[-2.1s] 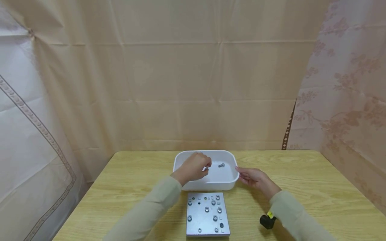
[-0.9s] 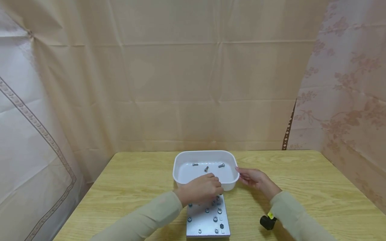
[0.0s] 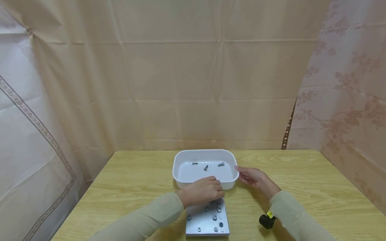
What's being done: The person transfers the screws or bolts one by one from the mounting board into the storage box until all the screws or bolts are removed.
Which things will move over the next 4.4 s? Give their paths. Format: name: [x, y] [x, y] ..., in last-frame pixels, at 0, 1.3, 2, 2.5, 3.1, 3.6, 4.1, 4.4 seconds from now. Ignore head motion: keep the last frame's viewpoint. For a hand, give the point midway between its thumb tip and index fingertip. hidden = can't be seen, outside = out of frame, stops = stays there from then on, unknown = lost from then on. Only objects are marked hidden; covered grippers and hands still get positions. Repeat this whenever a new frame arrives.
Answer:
silver hex bolt: hidden hidden hidden hidden hidden [217, 192] [216, 176] [211, 169]
left hand: [219, 197] [219, 196] [219, 195] [219, 195] [220, 194] [219, 191] [217, 174] [212, 169]

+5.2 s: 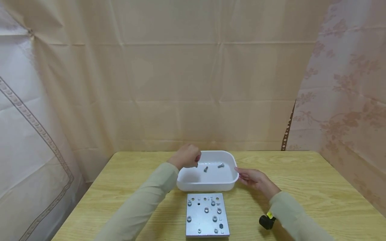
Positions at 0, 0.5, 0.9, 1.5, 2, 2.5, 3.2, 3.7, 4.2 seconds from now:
left hand: [197, 164] [194, 168] [195, 167] [196, 173] [202, 183] [208, 196] [210, 210] stops

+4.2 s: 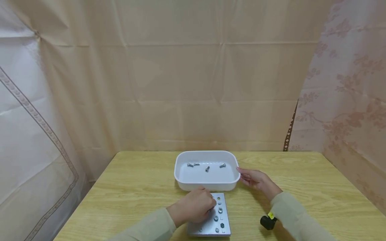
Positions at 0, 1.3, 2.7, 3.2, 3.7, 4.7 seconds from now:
silver hex bolt: hidden hidden [205, 192] [199, 180] [195, 171] [198, 165]
left hand: [210, 210] [211, 208] [207, 192] [201, 176] [197, 167] [199, 161]

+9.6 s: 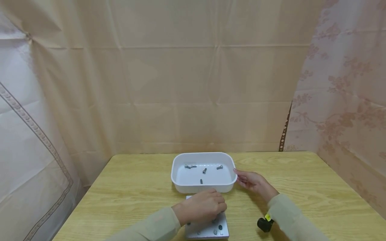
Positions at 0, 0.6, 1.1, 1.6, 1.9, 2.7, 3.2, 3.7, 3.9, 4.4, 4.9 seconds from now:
silver hex bolt: hidden hidden [215, 205] [208, 188] [205, 181] [197, 165] [192, 165] [193, 166] [193, 177] hidden hidden
left hand: [221, 211] [220, 210] [218, 203] [210, 186] [206, 177] [197, 165] [194, 162] [194, 162] [195, 162] [203, 171] [211, 187]

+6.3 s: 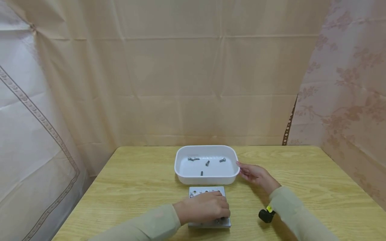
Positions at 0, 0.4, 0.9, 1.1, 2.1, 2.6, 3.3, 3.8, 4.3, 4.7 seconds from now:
black bolt: [223, 218] hidden hidden hidden [224, 219] [220, 212] [215, 202] [207, 194] [201, 182] [201, 173]
left hand: [224, 216] [225, 219] [226, 218] [228, 219] [224, 217] [224, 215] [217, 204] [208, 195] [202, 179] [200, 169]

